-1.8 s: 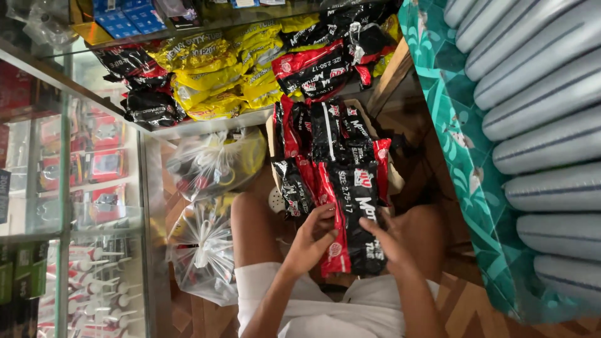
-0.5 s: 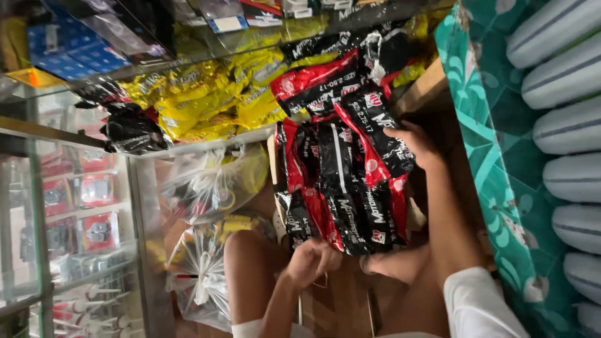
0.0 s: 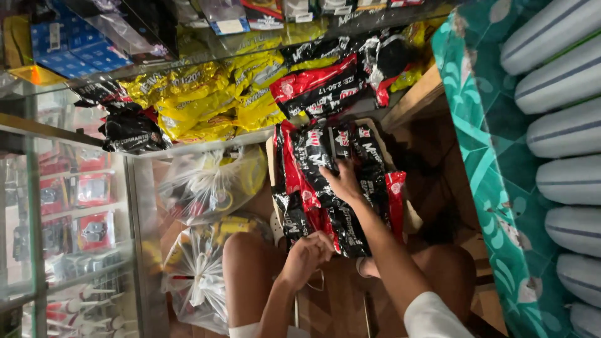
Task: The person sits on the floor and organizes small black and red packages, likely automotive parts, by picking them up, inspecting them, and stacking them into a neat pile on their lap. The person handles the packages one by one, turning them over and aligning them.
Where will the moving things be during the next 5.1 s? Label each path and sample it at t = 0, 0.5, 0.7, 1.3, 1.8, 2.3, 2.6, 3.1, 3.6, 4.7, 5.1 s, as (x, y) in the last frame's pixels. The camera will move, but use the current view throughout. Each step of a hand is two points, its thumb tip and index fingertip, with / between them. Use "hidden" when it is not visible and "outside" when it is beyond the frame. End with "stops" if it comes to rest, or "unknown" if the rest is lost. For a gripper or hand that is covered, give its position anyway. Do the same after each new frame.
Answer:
black and red inner tube package (1.85-17): (368, 152) (361, 147) (361, 148) (365, 149) (373, 204) (334, 323) outside outside outside (332, 337) (322, 330)
small dark gray cloth: hidden hidden hidden hidden hidden (390, 319) (346, 312) hidden hidden outside outside
left hand: (313, 240)/(329, 250) (319, 242)/(337, 246) (318, 241)/(337, 245) (320, 239)/(339, 241) (315, 231)/(310, 219) (321, 309)/(321, 276) (326, 314)/(332, 286) outside/(334, 298) (322, 327)/(311, 275) (298, 292)/(319, 294) (308, 318)/(316, 289)
right hand: (321, 170)/(329, 159) (351, 158)/(378, 141) (355, 157)/(380, 143) (356, 151)/(374, 142) (369, 199)/(378, 187) (391, 302)/(402, 285) outside/(339, 320) outside/(343, 331) outside/(350, 322) outside outside

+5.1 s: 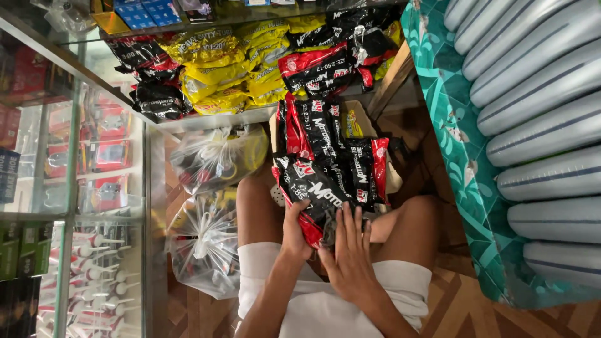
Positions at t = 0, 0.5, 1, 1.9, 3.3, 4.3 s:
black and red inner tube package (1.85-17): (316, 201) (317, 208) (312, 205) (334, 233) (344, 223) (347, 228)
small dark gray cloth: (331, 231) (357, 221) (359, 219) hidden (340, 196) hidden
left hand: (306, 202)/(312, 188) (307, 203)/(305, 183) (302, 202)/(307, 184) (318, 229)/(328, 201) (317, 216)/(315, 188) (339, 222)/(334, 194)
right hand: (321, 248)/(342, 212) (347, 222)/(354, 216) (348, 218)/(354, 209) (362, 200)/(357, 184) (301, 241)/(316, 188) (377, 216)/(361, 208)

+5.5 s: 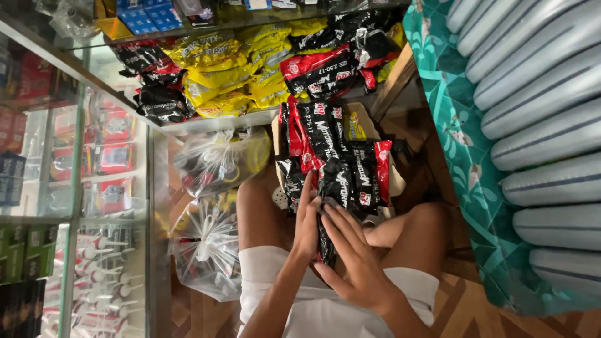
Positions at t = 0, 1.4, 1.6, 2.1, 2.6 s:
black and red inner tube package (1.85-17): (330, 221) (333, 235) (323, 234) (335, 234) (341, 230)
small dark gray cloth: (328, 204) (359, 176) (337, 191) hidden hidden
left hand: (318, 200)/(311, 173) (324, 220)/(343, 224) (330, 245)/(325, 226) (330, 224)/(340, 207) (339, 222)/(337, 191)
right hand: (317, 264)/(326, 215) (342, 239)/(365, 182) (310, 277)/(326, 216) (332, 243)/(354, 190) (354, 243)/(359, 211)

